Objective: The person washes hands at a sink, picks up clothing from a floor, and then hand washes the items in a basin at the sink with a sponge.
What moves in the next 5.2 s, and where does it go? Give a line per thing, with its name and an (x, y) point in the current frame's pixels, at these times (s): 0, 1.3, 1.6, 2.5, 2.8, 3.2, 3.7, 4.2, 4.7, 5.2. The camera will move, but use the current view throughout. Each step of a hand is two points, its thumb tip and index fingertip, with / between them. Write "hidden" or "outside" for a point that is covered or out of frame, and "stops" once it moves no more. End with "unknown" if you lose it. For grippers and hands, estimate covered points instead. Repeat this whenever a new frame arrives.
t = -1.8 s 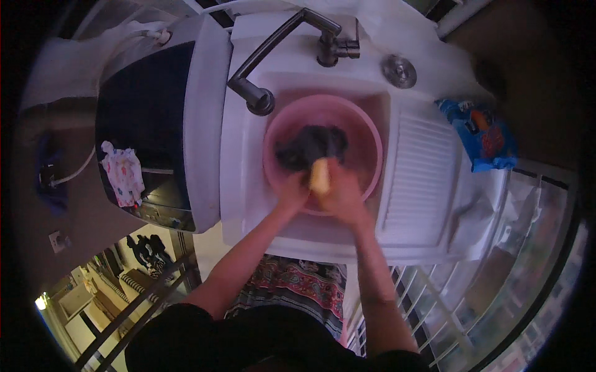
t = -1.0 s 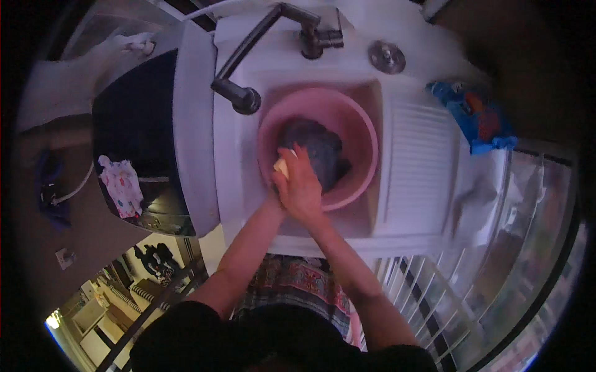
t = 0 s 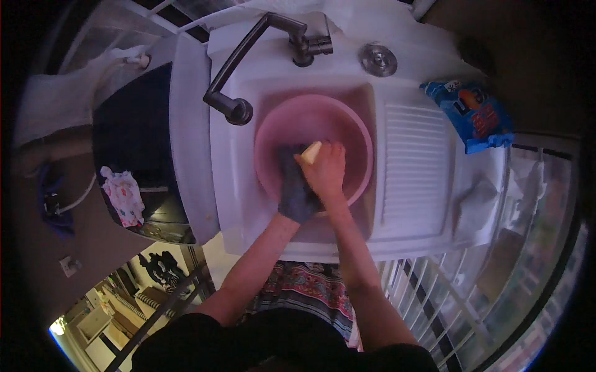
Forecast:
dark gray garment: (296, 186) (304, 148) (292, 144) (284, 161) (289, 166) (293, 171) (296, 171) (296, 148) (278, 152) (273, 164)
yellow soap bar: (311, 153) (305, 174) (284, 164) (321, 163) (333, 157) (273, 155) (320, 146) (300, 159) (292, 161) (284, 162)
left hand: (289, 161)/(307, 155) (280, 173)/(300, 169) (291, 168)/(303, 162) (269, 172)/(278, 166) (266, 165)/(276, 159) (263, 160)/(278, 156) (278, 182)/(285, 172) (288, 171)/(293, 167) (279, 172)/(279, 164) (275, 172)/(282, 165)
right hand: (287, 168)/(305, 154) (299, 184)/(308, 156) (279, 170)/(305, 149) (323, 141)/(323, 143) (346, 137)/(333, 142) (268, 166)/(277, 148) (312, 147)/(305, 151) (293, 163)/(314, 149) (295, 156)/(305, 152) (281, 162)/(295, 152)

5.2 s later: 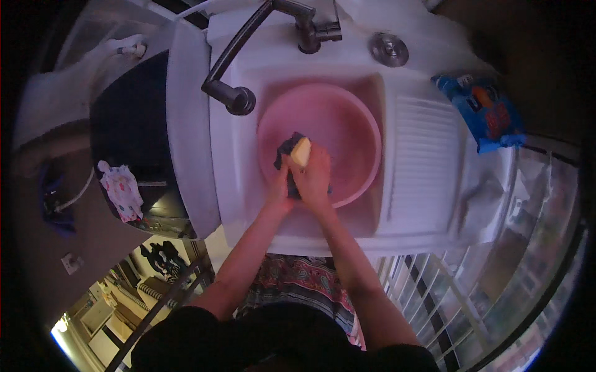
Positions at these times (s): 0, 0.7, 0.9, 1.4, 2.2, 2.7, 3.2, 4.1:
dark gray garment: (289, 153) (299, 152) (296, 156) (306, 150) (302, 148) (316, 143) (305, 147) (297, 143)
yellow soap bar: (301, 153) (317, 143) (320, 137) (319, 139) (350, 154) (360, 150) (325, 137) (310, 151)
left hand: (291, 162)/(298, 155) (301, 163)/(299, 155) (300, 162)/(299, 153) (289, 138)/(305, 140) (262, 126)/(285, 123) (297, 140)/(310, 139) (298, 148)/(313, 147) (295, 153)/(308, 156)
right hand: (297, 152)/(312, 142) (308, 144)/(316, 139) (313, 139)/(326, 132) (308, 141)/(316, 134) (338, 147)/(340, 135) (334, 147)/(350, 136) (316, 143)/(321, 138) (297, 165)/(315, 144)

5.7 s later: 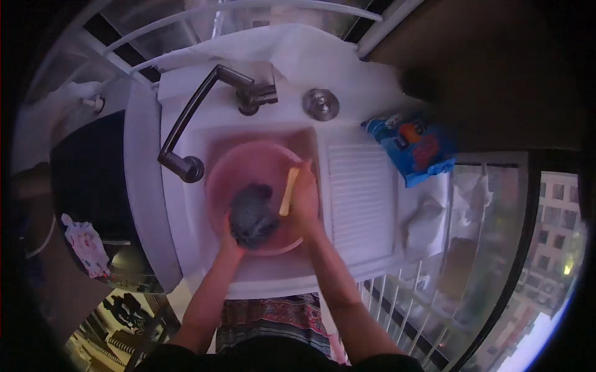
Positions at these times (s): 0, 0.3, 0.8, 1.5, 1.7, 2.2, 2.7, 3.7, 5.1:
dark gray garment: (252, 215) (294, 203) (254, 200) (246, 210) (253, 202) (256, 210) (250, 205) (265, 217) (246, 203)
yellow soap bar: (290, 191) (506, 105) (414, 91) stops
left hand: (229, 208)/(252, 202) (237, 205)/(254, 203) (246, 210)/(241, 207) (227, 198)/(245, 190) (241, 200)/(251, 195) (242, 198)/(235, 194) (214, 213)/(215, 209) (250, 254)/(218, 218) (250, 215)/(258, 210)
right hand: (306, 160)/(294, 170) (435, 108)/(437, 104) (366, 140)/(360, 136) (243, 236)/(249, 216) (239, 232)/(247, 221) (260, 191)/(266, 179) (302, 197)/(297, 196) (324, 211)/(322, 205) (241, 222)/(249, 212)

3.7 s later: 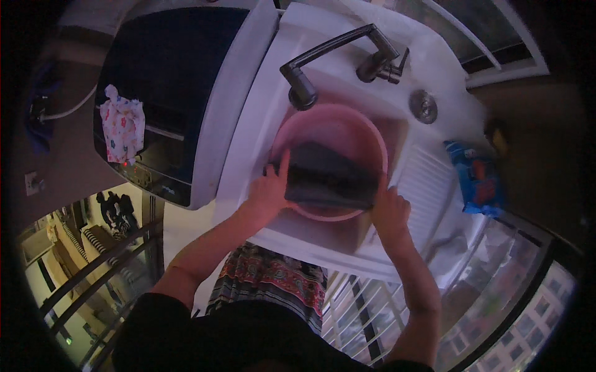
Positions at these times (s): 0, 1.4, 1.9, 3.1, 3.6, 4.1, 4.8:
dark gray garment: (329, 179) (310, 158) (318, 149) (310, 148) (308, 167) (318, 153) (310, 151)
left hand: (295, 207)/(281, 159) (307, 171)/(314, 170) (296, 150)/(290, 153) (291, 145)/(289, 142) (300, 146)/(317, 150) (284, 168)/(286, 167) (288, 156)/(288, 155)
right hand: (382, 199)/(382, 193) (301, 173)/(311, 168) (328, 162)/(336, 146) (324, 163)/(329, 139) (300, 185)/(307, 167) (345, 152)/(358, 130) (320, 168)/(335, 146)

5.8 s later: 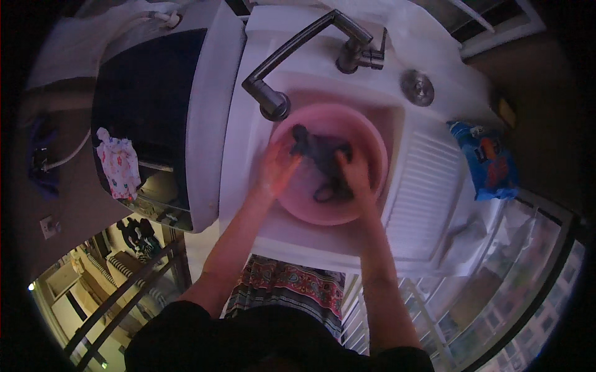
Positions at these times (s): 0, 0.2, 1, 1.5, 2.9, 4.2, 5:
dark gray garment: (323, 160) (319, 166) (305, 156) (305, 175) (341, 178) (335, 192) (356, 196)
left hand: (279, 148)/(290, 143) (296, 157)/(300, 160) (285, 165)/(282, 165) (292, 154)/(309, 150) (318, 171)/(333, 169) (328, 187)/(340, 173) (373, 232)/(369, 232)
right hand: (339, 158)/(344, 151) (332, 161)/(335, 159) (330, 173)/(338, 150) (293, 201)/(296, 181) (378, 175)/(364, 157) (340, 204)/(347, 201) (337, 177)/(342, 190)

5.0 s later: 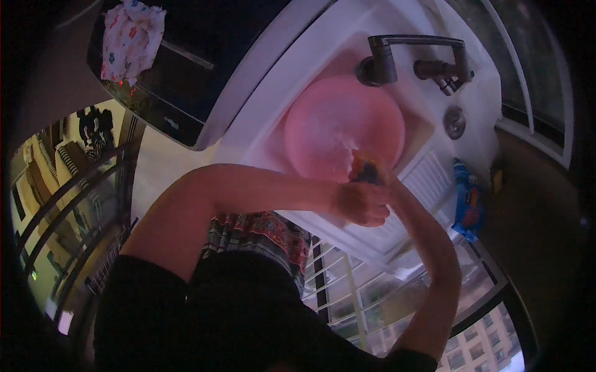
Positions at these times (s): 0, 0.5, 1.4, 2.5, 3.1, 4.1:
dark gray garment: (367, 177) (356, 187) (247, 185) (277, 174) (348, 145) (340, 141)
pink plastic basin: (344, 132) (345, 131) (383, 166) (348, 139) stops
metal faucet lever: (461, 82) (461, 82) (461, 82) (461, 82) (453, 78) (446, 87)
left hand: (374, 215)/(371, 214) (357, 194)/(365, 190) (224, 141)/(234, 124) (253, 123)/(267, 120) (327, 58)/(341, 61) (352, 104)/(351, 101)
right hand: (360, 152)/(358, 165) (376, 154)/(382, 150) (431, 119)/(434, 115) (401, 155)/(411, 143) (463, 69)/(461, 74) (347, 121)/(351, 117)

